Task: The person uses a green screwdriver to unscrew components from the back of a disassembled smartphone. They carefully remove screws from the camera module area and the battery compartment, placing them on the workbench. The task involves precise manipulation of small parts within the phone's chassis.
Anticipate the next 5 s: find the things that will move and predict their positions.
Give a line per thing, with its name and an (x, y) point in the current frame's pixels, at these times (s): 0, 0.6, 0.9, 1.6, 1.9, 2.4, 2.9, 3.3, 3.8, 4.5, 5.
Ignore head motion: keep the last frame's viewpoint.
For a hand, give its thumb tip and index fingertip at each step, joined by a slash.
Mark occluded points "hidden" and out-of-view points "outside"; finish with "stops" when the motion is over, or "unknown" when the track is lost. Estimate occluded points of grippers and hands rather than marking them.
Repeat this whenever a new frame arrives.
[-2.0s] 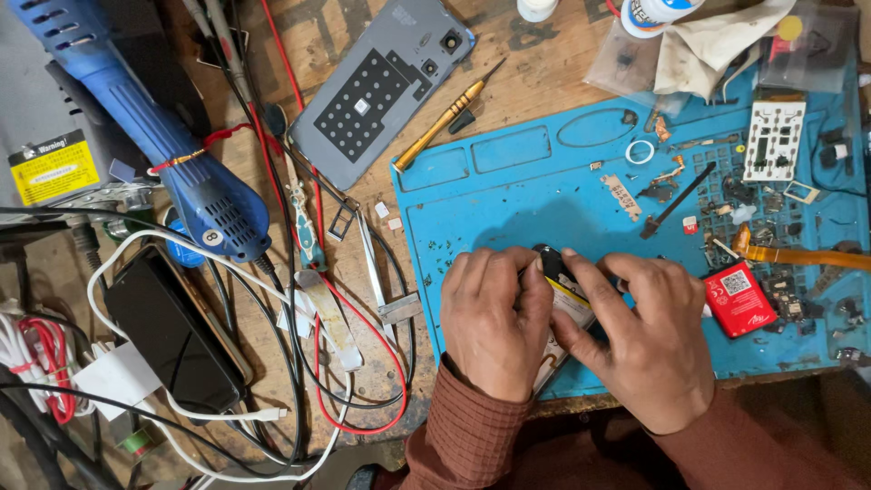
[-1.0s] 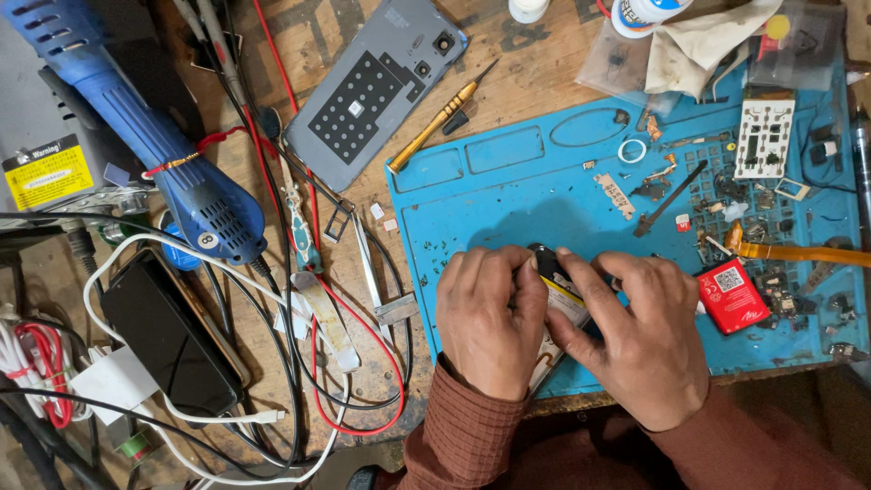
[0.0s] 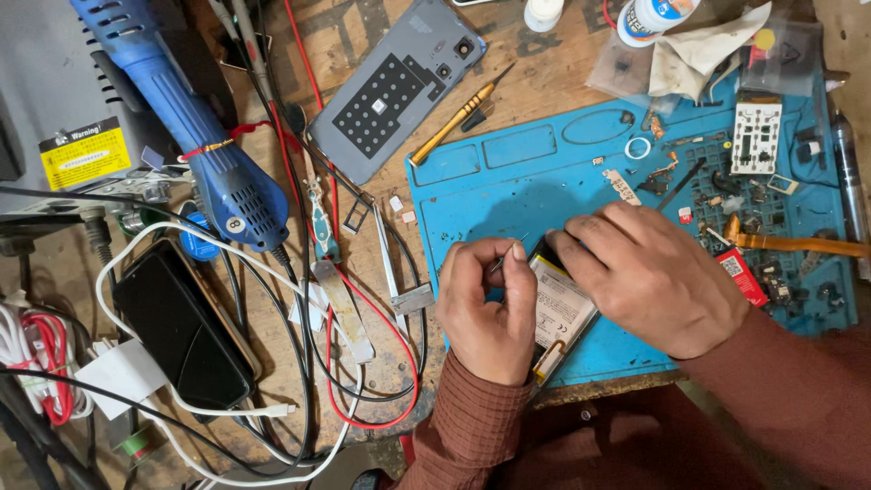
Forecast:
right hand: (583, 269)/(559, 231) (583, 265)/(570, 252) (576, 266)/(565, 230) (577, 264)/(568, 230) (586, 274)/(556, 242) (587, 256)/(560, 239) (591, 260)/(581, 232) (596, 262)/(563, 227) (583, 274)/(563, 252) (593, 260)/(555, 232) (595, 262)/(566, 232)

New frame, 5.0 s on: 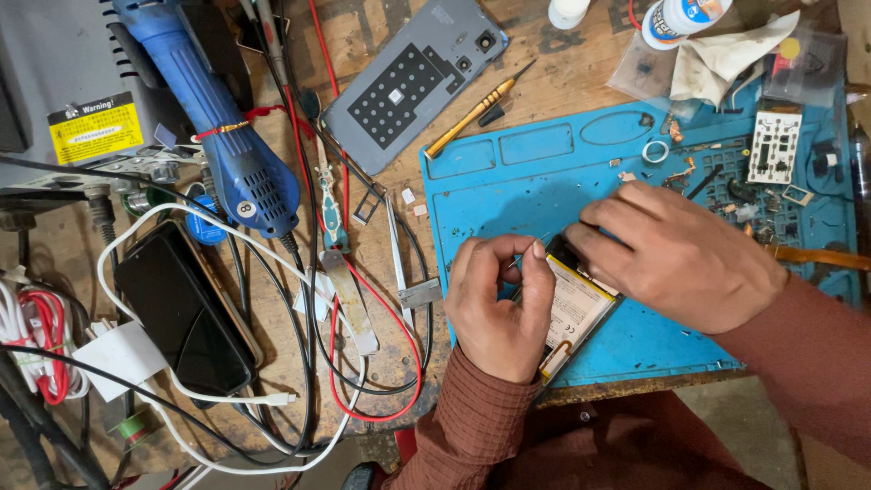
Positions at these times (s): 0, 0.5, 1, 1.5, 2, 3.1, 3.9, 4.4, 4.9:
left hand: (537, 249)/(526, 250) (543, 252)/(536, 253) (549, 254)/(542, 248) (554, 258)/(552, 250) (549, 257)/(545, 247) (547, 257)/(543, 250) (551, 256)/(549, 245) stops
right hand: (609, 262)/(581, 230) (632, 277)/(589, 242) (565, 329)/(599, 248) (557, 339)/(595, 252) (559, 332)/(596, 251) (556, 333)/(593, 252) (558, 332)/(594, 253) stops

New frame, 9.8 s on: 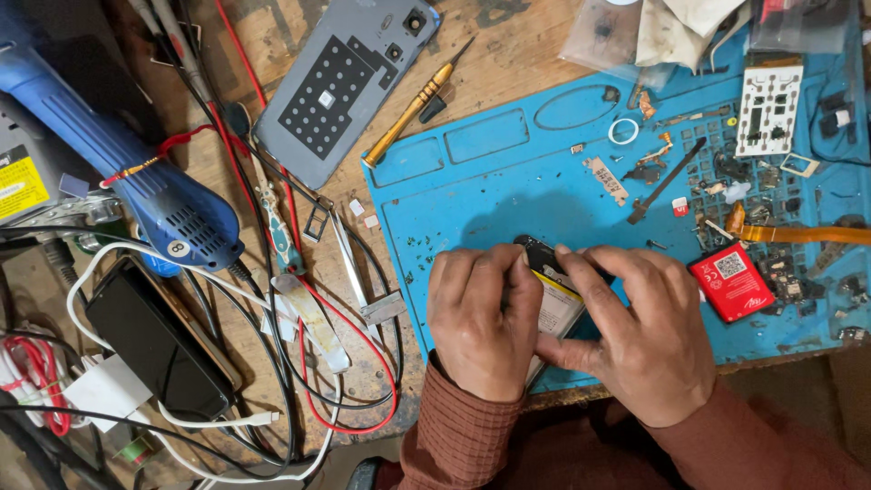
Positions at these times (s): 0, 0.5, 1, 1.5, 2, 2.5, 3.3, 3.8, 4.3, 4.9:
opened smartphone chassis with exposed battery: (547, 312) (546, 311) (544, 312) (522, 339) (512, 347) (514, 341) (520, 332) (517, 338) (519, 333) (516, 340)
left hand: (521, 264)/(515, 252) (518, 264)/(511, 250) (512, 261)/(507, 253) (462, 304)/(456, 298) (453, 345)/(445, 343) (453, 341)/(445, 339) (454, 333)/(444, 331) stops
right hand: (540, 329)/(562, 253) (539, 329)/(560, 254) (539, 332)/(565, 253) (553, 292)/(556, 250) (559, 282)/(530, 245) (547, 264)/(551, 245) (560, 253)/(563, 231) (544, 252)/(542, 229) (552, 246)/(551, 219) (545, 259)/(541, 243)

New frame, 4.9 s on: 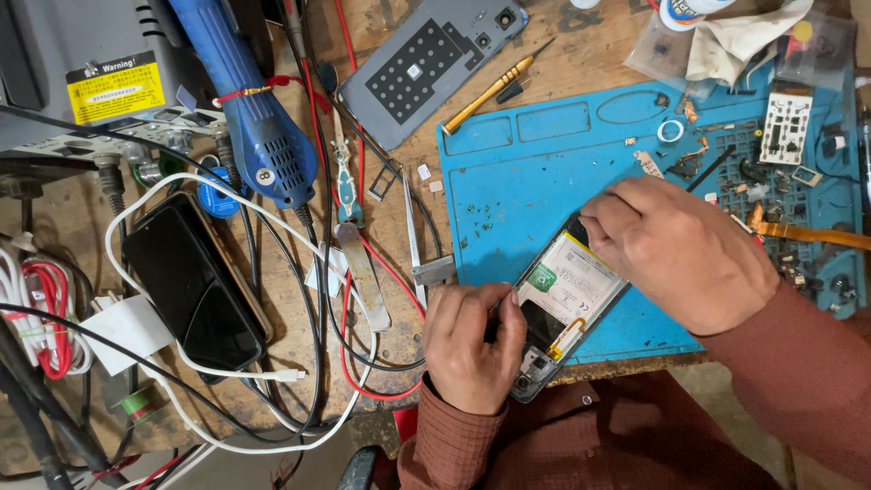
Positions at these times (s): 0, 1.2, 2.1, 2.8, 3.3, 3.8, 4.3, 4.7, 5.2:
right hand: (592, 234)/(592, 219) (612, 243)/(622, 222) (599, 234)/(594, 211) (589, 226)/(586, 210) stops

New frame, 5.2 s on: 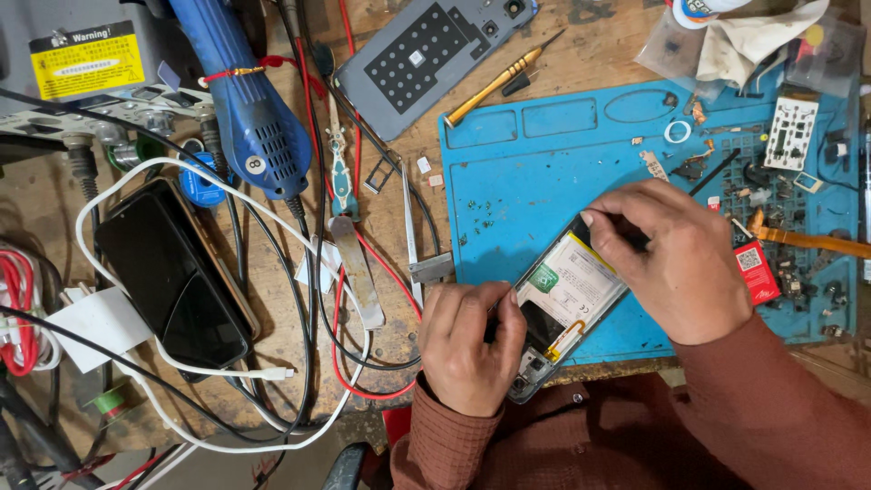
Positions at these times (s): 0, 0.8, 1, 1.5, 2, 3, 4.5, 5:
opened smartphone chassis with exposed battery: (562, 302) (560, 304) (562, 305) (594, 281) (603, 279) stops
left hand: (505, 293)/(499, 287) (501, 294)/(497, 288) (506, 293)/(499, 285) (582, 228)/(581, 210) (588, 240)/(590, 221) (583, 241)/(587, 217) (586, 238)/(588, 217) (577, 233)/(582, 212)
right hand: (590, 223)/(595, 208) (593, 219)/(603, 204) (614, 232)/(613, 212) (580, 318)/(625, 234) (578, 313)/(618, 237) stops

